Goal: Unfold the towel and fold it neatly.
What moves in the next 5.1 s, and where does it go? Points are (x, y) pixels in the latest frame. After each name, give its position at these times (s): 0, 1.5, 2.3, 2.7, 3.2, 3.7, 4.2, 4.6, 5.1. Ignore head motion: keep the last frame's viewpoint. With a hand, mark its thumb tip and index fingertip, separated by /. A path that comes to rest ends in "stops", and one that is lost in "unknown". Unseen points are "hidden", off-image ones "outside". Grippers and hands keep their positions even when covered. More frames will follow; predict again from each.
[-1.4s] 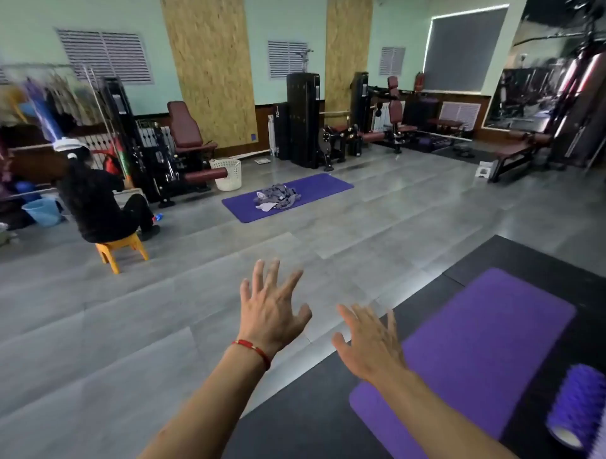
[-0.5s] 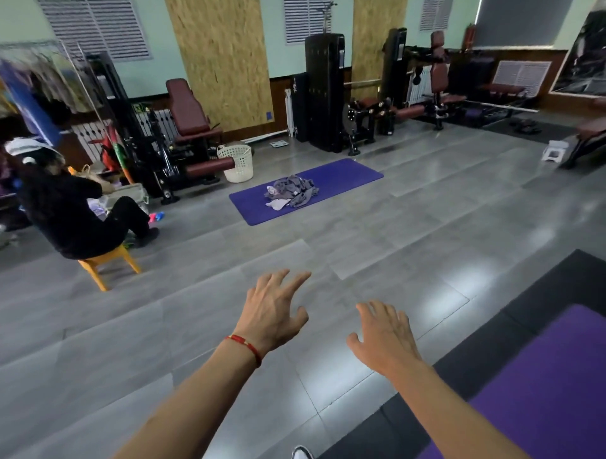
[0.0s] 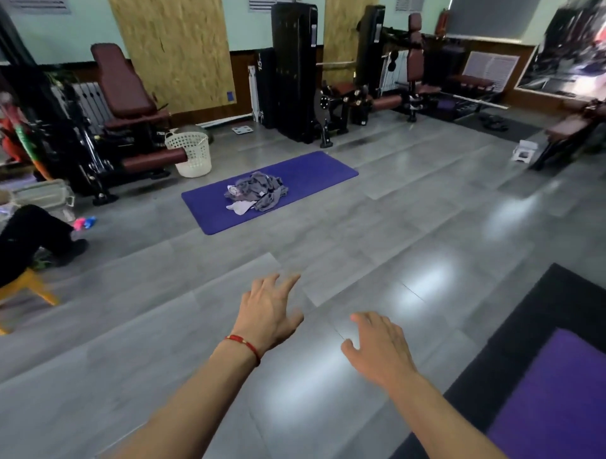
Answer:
gray towel with white logo: hidden hidden (271, 177) (271, 177) (274, 174) (277, 168) (296, 175) (302, 166) (303, 168)
left hand: (299, 309)/(296, 272) (299, 135)/(298, 132) (289, 125)/(286, 129) (280, 133)/(276, 136) (276, 171)/(273, 172) (286, 161)/(286, 159) (285, 177)/(277, 172) (295, 166)/(290, 164) (274, 181)/(274, 182)
right hand: (346, 336)/(352, 315) (326, 151)/(328, 153) (310, 120)/(307, 120) (304, 127)/(302, 129) (300, 174)/(291, 170) (290, 166)/(286, 157) (311, 173)/(304, 170) (292, 173)/(291, 174) (304, 175)/(298, 171)

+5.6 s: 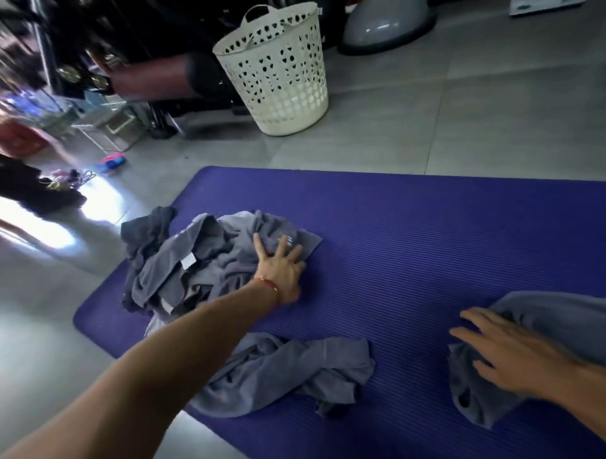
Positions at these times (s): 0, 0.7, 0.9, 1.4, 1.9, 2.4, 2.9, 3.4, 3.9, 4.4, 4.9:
gray towel with white logo: (535, 341) (580, 361) (580, 361) outside (574, 322) outside (603, 380) (574, 429) (576, 451) outside outside
pile of gray towels: (213, 279) (223, 289) (227, 294) (298, 296) stops
left hand: (299, 287)/(302, 265) (297, 309)/(307, 281) (331, 329)/(330, 296) (535, 385)/(566, 333) (422, 333)/(450, 296) (556, 292)/(547, 271) (521, 415)/(540, 384) (418, 316)/(432, 292) (431, 334)/(445, 322) (436, 330)/(418, 319) (457, 328)/(440, 331)
right hand: (464, 347)/(441, 314) (531, 408)/(493, 359) (509, 359)/(488, 309) outside outside outside outside (564, 429)/outside (585, 409)/(583, 422) (521, 415)/(523, 413) (491, 397)/(517, 390)

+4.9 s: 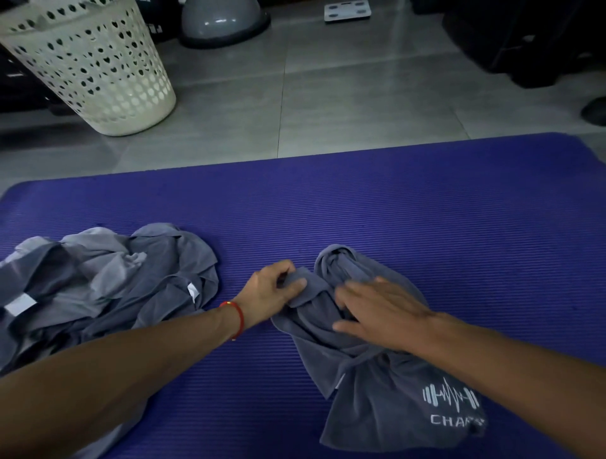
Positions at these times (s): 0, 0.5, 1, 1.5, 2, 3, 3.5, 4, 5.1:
gray towel with white logo: (374, 355) (380, 338) (386, 311) (439, 71) outside (500, 242) (521, 252) (458, 264) (425, 296)
left hand: (304, 280)/(292, 286) (319, 312)/(321, 288) (316, 326)/(314, 310) (249, 92)/(249, 84) outside (534, 127)/(537, 127) (491, 289)/(497, 281) (323, 335)/(330, 336) (333, 363)/(320, 352)
right hand: (331, 323)/(348, 311) (334, 235)/(349, 231) (437, 197)/(410, 174) outside unknown

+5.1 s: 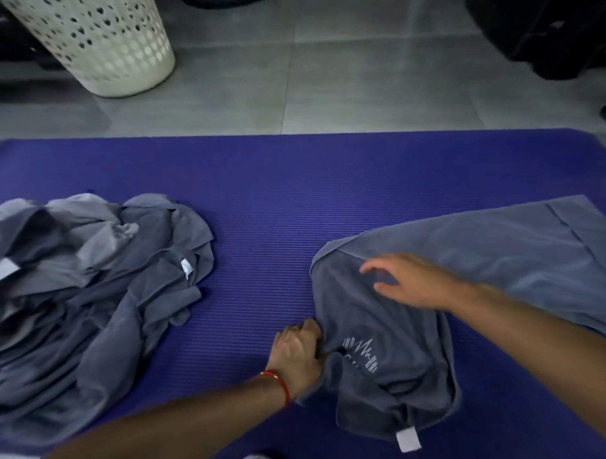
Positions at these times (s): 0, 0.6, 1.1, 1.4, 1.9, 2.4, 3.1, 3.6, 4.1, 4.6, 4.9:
gray towel with white logo: (426, 289) (359, 267) (349, 291) (329, 295) (335, 297) (342, 280) (329, 260) (389, 270) (385, 269) (383, 277) (384, 278)
pile of gray towels: (95, 298) (95, 298) (95, 298) (41, 266) (213, 268) stops
left hand: (327, 350)/(314, 337) (244, 281)/(237, 240) (252, 325)/(230, 297) (149, 281)/(175, 248) (250, 350)/(229, 325) (238, 329)/(234, 329) (187, 312)/(181, 306) (305, 354)/(322, 336) (303, 324)/(308, 322) (285, 350)/(300, 343) (287, 351)/(300, 345)
right hand: (374, 285)/(359, 271) (321, 209)/(318, 200) (278, 258)/(284, 237) (279, 255)/(280, 240) (292, 265)/(285, 248) (280, 197)/(274, 189) (273, 219)/(259, 198) (445, 365)/(427, 329) (471, 361)/(457, 346) (459, 381)/(442, 347) (464, 341)/(449, 325)

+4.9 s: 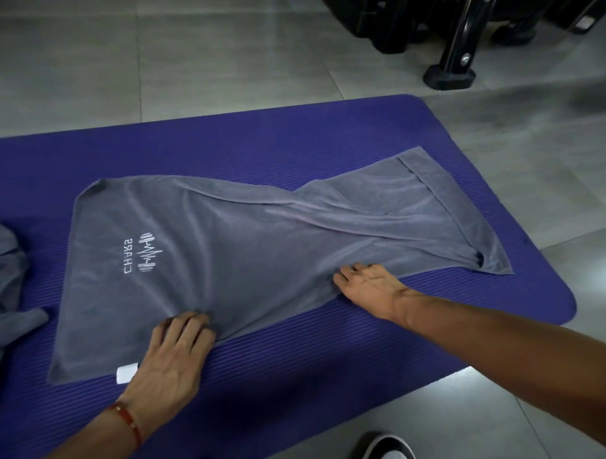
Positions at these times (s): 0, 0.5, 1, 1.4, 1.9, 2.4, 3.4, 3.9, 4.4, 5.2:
gray towel with white logo: (279, 251) (278, 259) (295, 256) (292, 262) (288, 274) (294, 269) (308, 272) (315, 263) (311, 262) (297, 268)
left hand: (192, 353)/(206, 342) (211, 362)/(208, 355) (131, 364)/(132, 352) (71, 416)/(89, 395) (164, 400)/(194, 365) (331, 286)/(332, 262) (310, 233)/(307, 206) (304, 233)/(296, 206) (305, 236)/(297, 205) (238, 183)/(239, 187)
right hand: (355, 285)/(342, 276) (379, 345)/(363, 328) (330, 342)/(298, 335) (302, 347)/(278, 356) (337, 326)/(330, 317) (506, 269)/(513, 289) (387, 166)/(380, 151) (399, 147)/(390, 145) (403, 150)/(407, 138) (288, 218)/(305, 197)

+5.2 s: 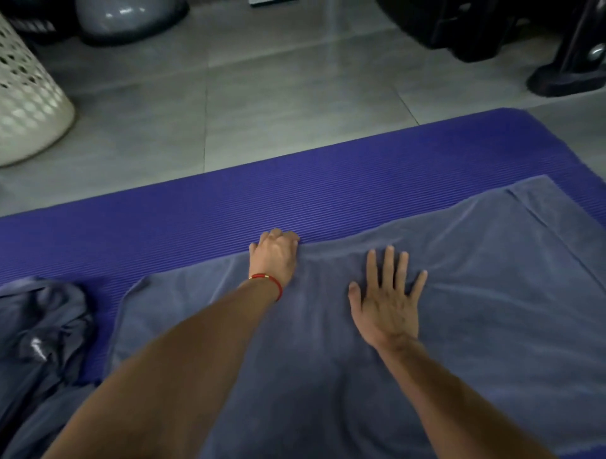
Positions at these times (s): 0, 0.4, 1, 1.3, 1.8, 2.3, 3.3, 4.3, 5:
gray towel with white logo: (365, 341) (376, 335) (333, 346) (341, 352) (324, 360) (305, 382) (387, 337) (523, 311) (534, 300)
left hand: (294, 240)/(296, 242) (324, 232)/(316, 228) (182, 315)/(187, 289) (171, 296)/(173, 269) (105, 416)/(119, 388) outside (198, 242)/(195, 241) (554, 175)/(545, 177) (566, 154)/(570, 156)
right hand: (353, 284)/(374, 254) (360, 286)/(375, 261) (349, 288)/(366, 255) (213, 405)/(235, 345) (200, 435)/(233, 334) outside (349, 415)/(337, 400) outside outside

